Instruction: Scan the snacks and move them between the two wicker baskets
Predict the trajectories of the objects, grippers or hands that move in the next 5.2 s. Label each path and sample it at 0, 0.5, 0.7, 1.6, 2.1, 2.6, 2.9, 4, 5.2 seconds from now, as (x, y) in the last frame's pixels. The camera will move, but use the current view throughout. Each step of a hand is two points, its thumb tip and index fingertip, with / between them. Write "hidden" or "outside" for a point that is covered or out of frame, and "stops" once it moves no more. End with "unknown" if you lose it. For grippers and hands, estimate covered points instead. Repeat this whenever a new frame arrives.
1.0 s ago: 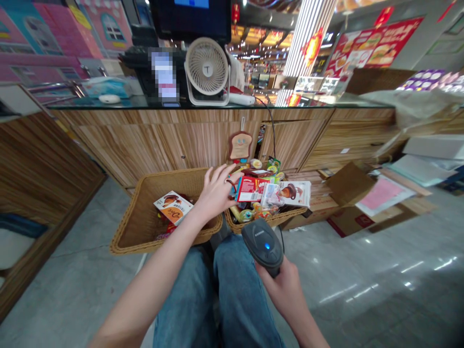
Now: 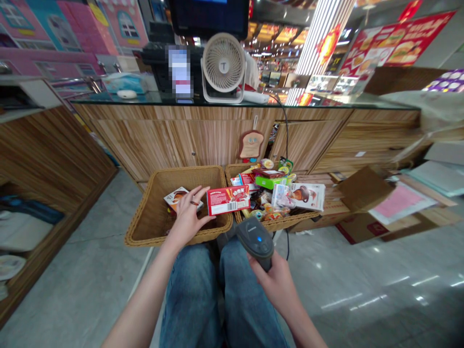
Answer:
gray handheld barcode scanner: (255, 241) (256, 241) (257, 242) (266, 247) (272, 247) (273, 246) (270, 245) (264, 236) (274, 244)
red biscuit stick box: (228, 199) (228, 199) (228, 199) (214, 207) (214, 203) stops
orange and yellow snack bar: (244, 209) (244, 209) (244, 209) (244, 209) (244, 207) (240, 206) (231, 208) (231, 208) (199, 211)
left hand: (212, 213)/(208, 188) (211, 213)/(208, 188) (212, 213)/(208, 189) (219, 205)/(214, 184) (246, 209)/(245, 199) (239, 208)/(235, 198) (223, 212)/(223, 203) (221, 215)/(223, 204) (215, 207)/(211, 193)
right hand: (252, 255)/(250, 253) (252, 256)/(251, 254) (252, 255)/(252, 255) (264, 264)/(264, 268) (268, 262)/(270, 271) (267, 262)/(270, 272) (265, 261)/(267, 270) (257, 247)/(258, 251) (266, 258)/(269, 269)

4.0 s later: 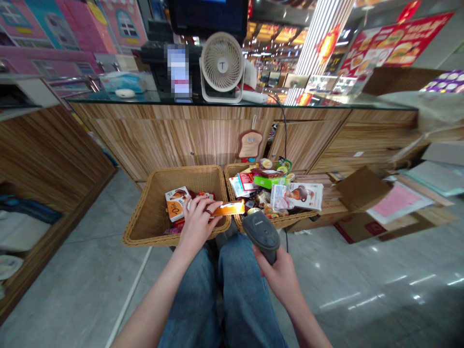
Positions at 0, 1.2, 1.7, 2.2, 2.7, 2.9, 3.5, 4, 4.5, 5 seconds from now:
gray handheld barcode scanner: (262, 235) (272, 243) (279, 250) (277, 249) (271, 247) (270, 246) (262, 234) (261, 231) (263, 232) (270, 240)
orange and yellow snack bar: (229, 208) (197, 211) (201, 217) hidden hidden hidden hidden hidden hidden hidden
yellow bunny-shaped candy pack: hidden hidden (254, 210) (246, 206) (233, 205) (233, 206) (231, 206) (226, 204) (226, 203) (198, 206)
left hand: (219, 214)/(221, 203) (213, 206)/(210, 192) (258, 218)/(256, 206) (237, 210)/(240, 203) (227, 221)/(227, 211) (228, 218)/(218, 203) (224, 217)/(219, 201) (216, 209)/(214, 198) (215, 209)/(214, 197) (202, 199)/(189, 184)
right hand: (255, 247)/(256, 251) (264, 258)/(267, 269) (273, 265)/(274, 273) (270, 264)/(272, 272) (265, 262)/(268, 273) (264, 262)/(267, 273) (257, 249)/(256, 248) (255, 244)/(257, 249) (256, 247)/(258, 253) (263, 254)/(263, 259)

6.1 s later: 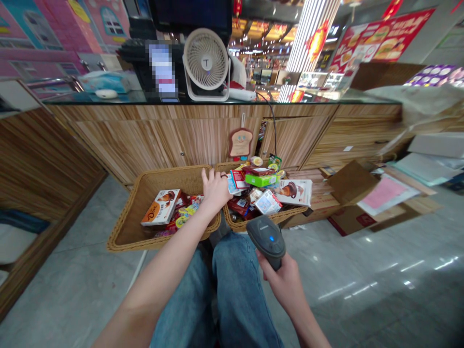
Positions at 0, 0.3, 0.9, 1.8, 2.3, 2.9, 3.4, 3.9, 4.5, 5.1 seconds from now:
gray handheld barcode scanner: (267, 239) (263, 237) (257, 238) (233, 232) (231, 232) (241, 235) (254, 243) (270, 245) (266, 243) (237, 235)
long red and white Kinder box: (233, 183) (229, 182) (215, 197) (214, 201) (212, 200) (185, 195) (197, 201) stops
small red and white Kinder box: (268, 203) (268, 203) (268, 203) (268, 203) (268, 203) (268, 203) (268, 203) (270, 204) (250, 195) (222, 203)
left hand: (230, 193)/(226, 177) (228, 193)/(225, 176) (215, 213)/(205, 193) (204, 218)/(202, 196) (203, 218)/(202, 196) (197, 208)/(174, 186) (220, 209)/(217, 187) (256, 205)/(272, 188) (239, 204)/(244, 181) (215, 213)/(211, 190)
right hand: (259, 252)/(262, 261) (255, 252)/(258, 259) (249, 253)/(251, 257) (225, 251)/(225, 246) (222, 250)/(222, 245) (232, 252)/(233, 250) (246, 259)/(247, 262) (261, 260)/(266, 274) (257, 260)/(259, 268) (231, 254)/(230, 247)

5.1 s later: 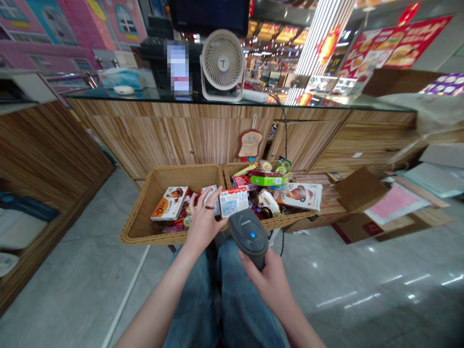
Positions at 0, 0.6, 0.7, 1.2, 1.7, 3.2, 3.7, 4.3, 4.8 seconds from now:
gray handheld barcode scanner: (249, 235) (248, 234) (249, 235) (257, 240) (268, 240) (262, 242) (259, 236) (247, 233) (253, 238)
small red and white Kinder box: (233, 202) (231, 201) (222, 196) (213, 200) (194, 198) stops
orange and yellow snack bar: (246, 169) (246, 169) (246, 169) (246, 169) (249, 168) (231, 196) (229, 184) (224, 183) (206, 178)
left hand: (225, 212)/(223, 188) (223, 211)/(217, 188) (220, 208)/(208, 186) (225, 204)/(214, 184) (243, 174)/(243, 166) (224, 200)/(226, 196) (230, 190)/(224, 188) (227, 187)/(221, 186) (211, 181)/(202, 174)
right hand: (242, 253)/(241, 247) (240, 250)/(239, 245) (242, 252)/(240, 246) (251, 256)/(250, 255) (260, 254)/(260, 258) (256, 259)/(255, 262) (252, 252)/(252, 253) (242, 247)/(241, 246) (248, 253)/(247, 251)

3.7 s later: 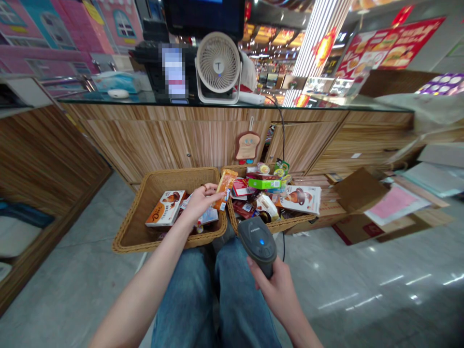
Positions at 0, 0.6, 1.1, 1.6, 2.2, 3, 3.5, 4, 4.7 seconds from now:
gray handheld barcode scanner: (257, 243) (245, 240) (251, 245) (260, 248) (265, 248) (267, 248) (262, 248) (247, 250) (246, 250)
orange and yellow snack bar: (225, 189) (219, 189) (201, 184) (199, 192) stops
dark red snack packet: (262, 177) (262, 177) (262, 177) (262, 177) (258, 180) (230, 203) (231, 208) (229, 208) (227, 208)
left hand: (227, 195)/(221, 192) (223, 192)/(217, 190) (208, 186)/(198, 178) (254, 181)/(244, 168) (262, 188)/(262, 179) (222, 213)/(231, 209) (229, 223)/(222, 193) (226, 221)/(222, 193) (224, 219)/(222, 194)
right hand: (250, 260)/(249, 261) (239, 255)/(238, 254) (245, 262)/(245, 259) (254, 265)/(253, 261) (259, 265)/(257, 261) (261, 264)/(262, 270) (256, 266)/(256, 268) (243, 270)/(241, 260) (242, 269)/(239, 260)

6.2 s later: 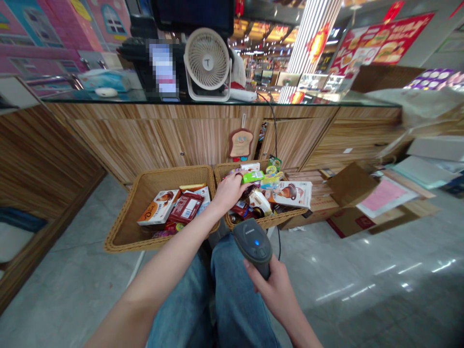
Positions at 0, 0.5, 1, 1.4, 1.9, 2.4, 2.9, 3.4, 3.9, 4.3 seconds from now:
gray handheld barcode scanner: (252, 245) (246, 244) (250, 235) (250, 235) (250, 237) (252, 238) (259, 239) (263, 239) (261, 242) (257, 239)
bright green snack packet: (252, 177) (215, 196) (215, 201) (215, 201) (212, 196) (190, 198) (190, 193) stops
white and brown snack packet: (260, 201) (260, 201) (260, 201) (260, 201) (260, 201) (260, 201) (260, 201) (259, 200) (239, 189) (221, 200)
left hand: (249, 182)/(248, 173) (212, 203)/(213, 190) (211, 208)/(216, 196) (211, 208)/(216, 197) (208, 204)/(211, 193) (200, 197)/(196, 185) (238, 201)/(252, 182) (245, 200)/(261, 192) (219, 197)/(230, 177) (206, 211)/(206, 192)
right hand: (247, 261)/(247, 260) (239, 261)/(239, 259) (241, 251)/(244, 254) (242, 250)/(247, 259) (242, 252)/(246, 259) (244, 253)/(247, 260) (251, 253)/(254, 262) (255, 254)/(257, 260) (253, 257)/(256, 266) (249, 254)/(254, 264)

